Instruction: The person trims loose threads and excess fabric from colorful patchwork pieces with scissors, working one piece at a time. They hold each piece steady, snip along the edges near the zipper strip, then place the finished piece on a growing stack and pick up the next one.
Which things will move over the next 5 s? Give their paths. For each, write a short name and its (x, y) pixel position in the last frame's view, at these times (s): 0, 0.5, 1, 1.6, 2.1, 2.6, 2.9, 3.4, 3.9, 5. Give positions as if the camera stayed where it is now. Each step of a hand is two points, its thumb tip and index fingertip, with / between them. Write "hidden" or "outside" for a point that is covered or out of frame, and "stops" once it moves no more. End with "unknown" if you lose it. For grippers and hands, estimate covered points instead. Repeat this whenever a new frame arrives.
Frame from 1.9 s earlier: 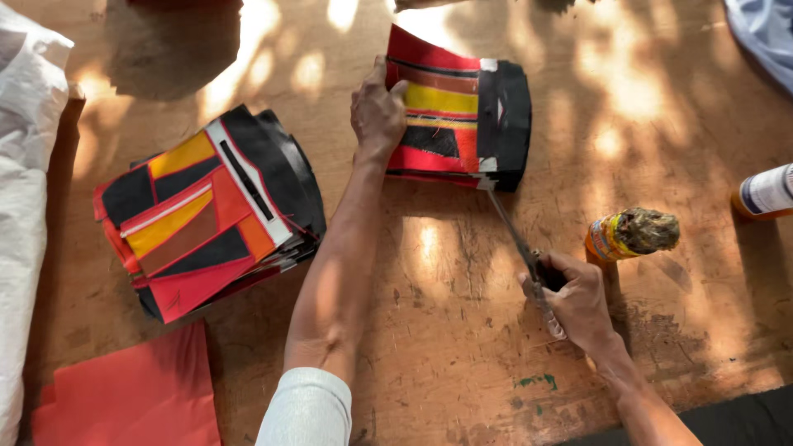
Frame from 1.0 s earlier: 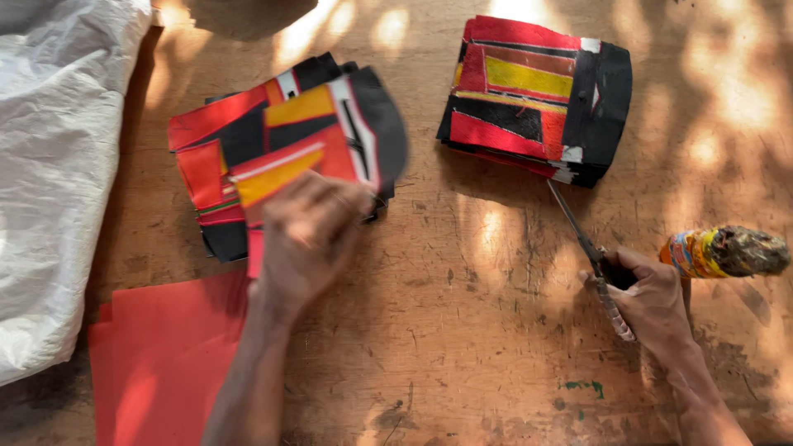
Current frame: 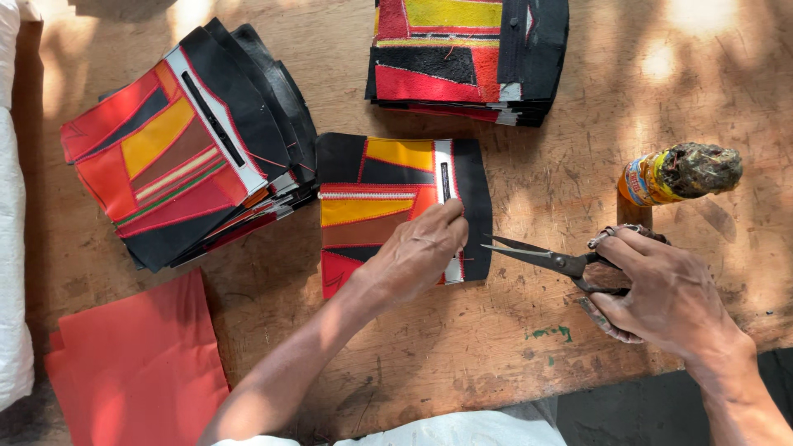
black scissors with wrapped handles: (564, 263) (533, 263) (551, 252) (547, 269) (535, 270) (549, 248) (587, 235) (578, 236) (566, 246) (530, 230)
patchwork panel with two yellow patches and white stripe: (403, 211) (400, 214) (398, 212) (397, 213) (399, 213) (400, 213) (392, 217) (405, 255) stops
left hand: (441, 242)/(448, 242) (441, 241)/(451, 241) (453, 261)/(461, 261) (460, 248)/(455, 242) (461, 251)/(456, 249) (438, 299)/(435, 267) (411, 289)/(430, 261) (417, 198)/(446, 175) (446, 194)/(461, 184) (432, 194)/(443, 185)
right hand: (592, 292)/(603, 246) (557, 283)/(568, 259) (567, 276)/(585, 254) (573, 287)/(580, 256) (560, 293)/(567, 257) (564, 275)/(586, 249) (596, 260)/(604, 247) (592, 253)/(601, 255) (587, 277)/(601, 245) (560, 258)/(568, 225)

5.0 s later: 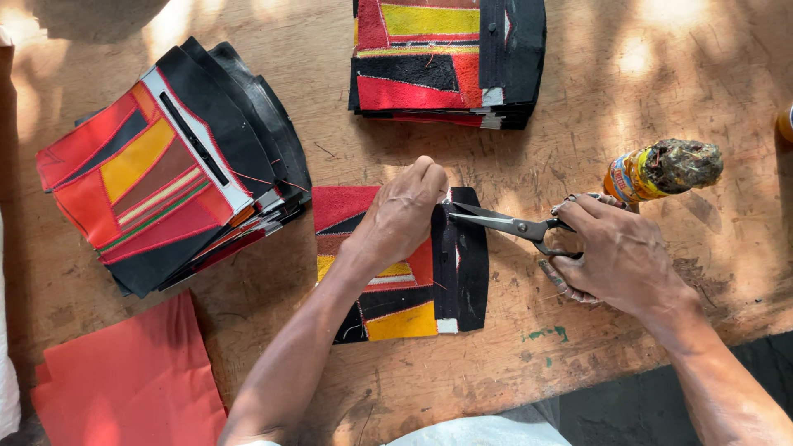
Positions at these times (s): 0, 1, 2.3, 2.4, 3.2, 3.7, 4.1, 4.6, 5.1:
black scissors with wrapped handles: (525, 228) (518, 224) (508, 238) (512, 237) (569, 197) (568, 195) (559, 194) (555, 190) (543, 207)
patchwork panel with two yellow patches and white stripe: (400, 263) (400, 263) (393, 264) (396, 262) (442, 66) (451, 22) (452, 44) stops
left hand: (424, 197)/(434, 188) (430, 191)/(441, 195) (447, 206)/(439, 205) (441, 194)/(433, 200) outside outside outside (258, 216)/(204, 131) (222, 187)/(216, 174)
right hand: (557, 254)/(563, 221) (554, 245)/(561, 222) (536, 257)/(548, 239) (538, 256)/(550, 245) (563, 220)/(580, 222) (565, 217)/(579, 221) (564, 221)/(575, 213) (556, 212)/(568, 200) (540, 231)/(553, 219)

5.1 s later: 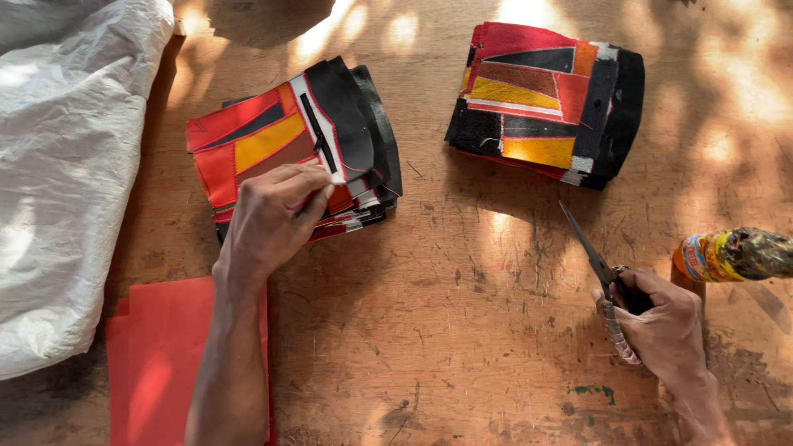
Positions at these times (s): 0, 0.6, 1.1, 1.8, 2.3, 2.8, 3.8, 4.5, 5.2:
black scissors with wrapped handles: (605, 273) (635, 297) (619, 341) (571, 314) (614, 318) (599, 335) (644, 293) (623, 315) (600, 306)
patchwork panel with thin green stripe: (280, 155) (457, 260) (456, 260) (461, 260) (457, 261) (461, 259) (492, 280) (469, 306) (467, 307)
left hand: (334, 186)/(335, 174) (502, 331)/(503, 312) (509, 289)/(507, 292) (516, 280)/(508, 277) (499, 311)/(510, 313) (502, 304)/(506, 296) (486, 319)/(514, 287) (489, 230)/(492, 235) (509, 245)/(502, 251)
right hand: (598, 294)/(612, 287) (631, 316)/(650, 309) (644, 378)/(656, 328) (606, 336)/(617, 316) (637, 348)/(658, 320) (626, 358)/(636, 321) (662, 324)/(684, 330) (645, 347)/(665, 323) (621, 338)/(644, 313)

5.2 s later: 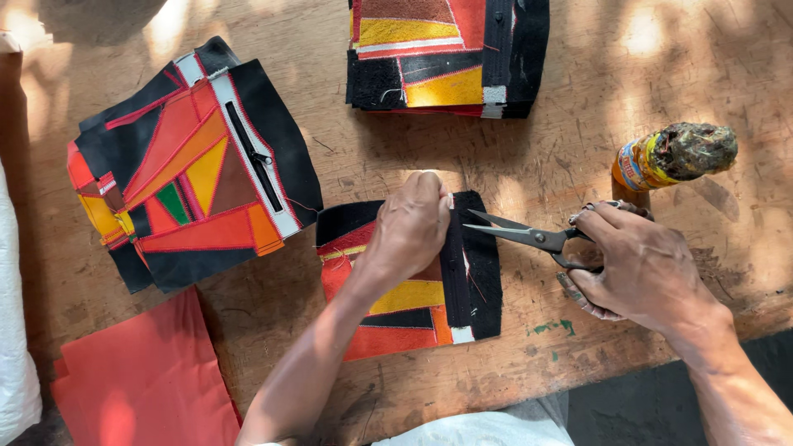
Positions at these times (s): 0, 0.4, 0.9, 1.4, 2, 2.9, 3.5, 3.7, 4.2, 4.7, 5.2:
black scissors with wrapped handles: (544, 239) (536, 237) (536, 237) (538, 241) (521, 231) (529, 249) (529, 247) (530, 247) (573, 245) (545, 204) (533, 204)
patchwork panel with thin green stripe: (411, 274) (412, 273) (410, 274) (410, 275) (411, 274) (411, 275) (410, 274) (411, 272) (462, 260) (448, 23) (447, 14)
left hand: (441, 197)/(435, 206) (448, 200)/(439, 204) (445, 199)/(435, 203) (445, 207)/(445, 209) (453, 202)/(441, 205) (441, 226)/(440, 222) (422, 216)/(424, 210) (349, 274)/(329, 252) (396, 250)/(383, 236) (367, 6)/outside (484, 101)/(461, 15)
right hand: (569, 267)/(587, 236) (561, 267)/(578, 234) (561, 267)/(572, 227) (561, 268)/(572, 227) (552, 251)/(566, 231) (559, 270)/(562, 229) (556, 262)/(571, 251) (556, 263)/(572, 256) (581, 258)/(593, 253) (562, 224)/(572, 218) (552, 227)/(564, 219)

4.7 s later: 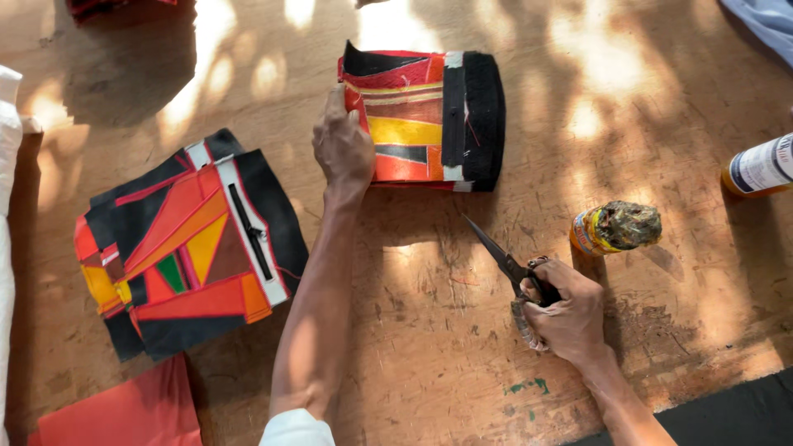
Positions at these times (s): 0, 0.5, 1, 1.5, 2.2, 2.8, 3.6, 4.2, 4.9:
black scissors with wrapped handles: (513, 269) (503, 268) (507, 261) (507, 258) (506, 262) (505, 268) (525, 334) (495, 319) (525, 330)
patchwork panel with green triangle: (202, 254) (202, 254) (202, 254) (216, 271) (374, 290) stops
left hand: (353, 105)/(349, 79) (455, 179)/(432, 114) (281, 191)/(268, 148) (237, 184)/(222, 188) (383, 252)/(383, 241) (421, 312)/(425, 306) (411, 309)/(409, 301) (413, 303)/(417, 295) (408, 332)/(419, 329)
right hand: (530, 287)/(537, 282) (521, 290)/(531, 283) (522, 278)/(531, 276) (522, 277)/(530, 277) (519, 276)/(528, 280) (516, 280)/(526, 277) (554, 356)/(554, 312) (525, 328)/(529, 306) (554, 354)/(551, 304)

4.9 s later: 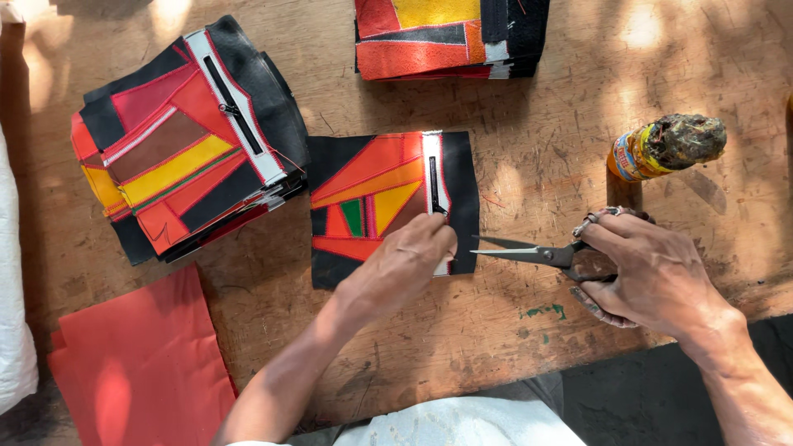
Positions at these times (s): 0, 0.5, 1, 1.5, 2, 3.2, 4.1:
black scissors with wrapped handles: (553, 256) (517, 257) (555, 214) (578, 200) (553, 233) (550, 231) (520, 223)
patchwork panel with green triangle: (393, 208) (394, 208) (391, 193) (408, 254) stops
left hand: (428, 255)/(441, 252) (431, 248)/(440, 247) (414, 268)/(425, 234) (414, 186)/(455, 173) (458, 194)/(445, 188) (430, 221)/(426, 223) (439, 209)/(433, 214)
right hand: (581, 280)/(585, 229) (550, 270)/(553, 239) (588, 236)/(599, 223) (604, 226)/(610, 203) (575, 264)/(591, 234) (572, 259)/(592, 228) (550, 240)/(564, 224)

